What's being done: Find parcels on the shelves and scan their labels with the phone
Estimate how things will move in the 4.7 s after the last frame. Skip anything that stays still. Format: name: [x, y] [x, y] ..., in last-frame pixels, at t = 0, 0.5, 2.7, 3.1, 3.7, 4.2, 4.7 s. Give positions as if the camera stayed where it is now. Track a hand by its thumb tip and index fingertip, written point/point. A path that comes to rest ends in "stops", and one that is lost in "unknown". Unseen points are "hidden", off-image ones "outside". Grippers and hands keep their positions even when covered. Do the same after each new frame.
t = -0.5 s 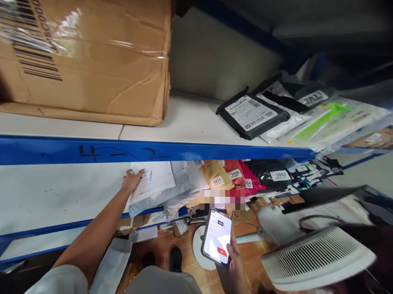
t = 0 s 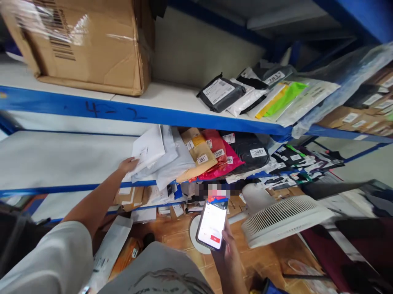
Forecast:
smartphone: [212, 222] outside hidden hidden hidden hidden hidden
white flat mailer parcel: [151, 162] [158, 173] hidden hidden hidden hidden hidden
right hand: [224, 229]/[221, 213] outside/[229, 293] unknown

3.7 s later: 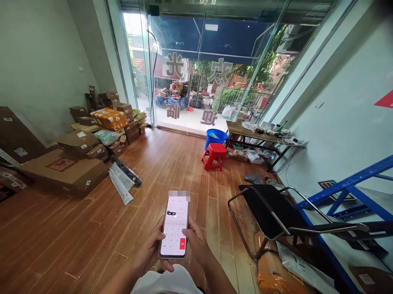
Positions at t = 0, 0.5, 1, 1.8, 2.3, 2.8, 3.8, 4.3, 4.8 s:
smartphone: [175, 225] [165, 216] [166, 212] [164, 178] [153, 148] [144, 144] [148, 170] [146, 174] [139, 171]
left hand: [167, 233]/[170, 211] [159, 217]/[161, 203] [155, 225]/[163, 200] [156, 185]/[161, 175] [151, 151]/[149, 152] [129, 149]/[130, 153] [141, 182]/[140, 184] [142, 180]/[144, 183] [143, 181]/[144, 184]
right hand: [182, 229]/[176, 217] [164, 235]/[165, 208] [172, 222]/[166, 206] [164, 174]/[164, 174] [156, 144]/[151, 145] [147, 140]/[145, 144] [149, 169]/[147, 171] [148, 173]/[144, 175] [140, 167]/[137, 171]

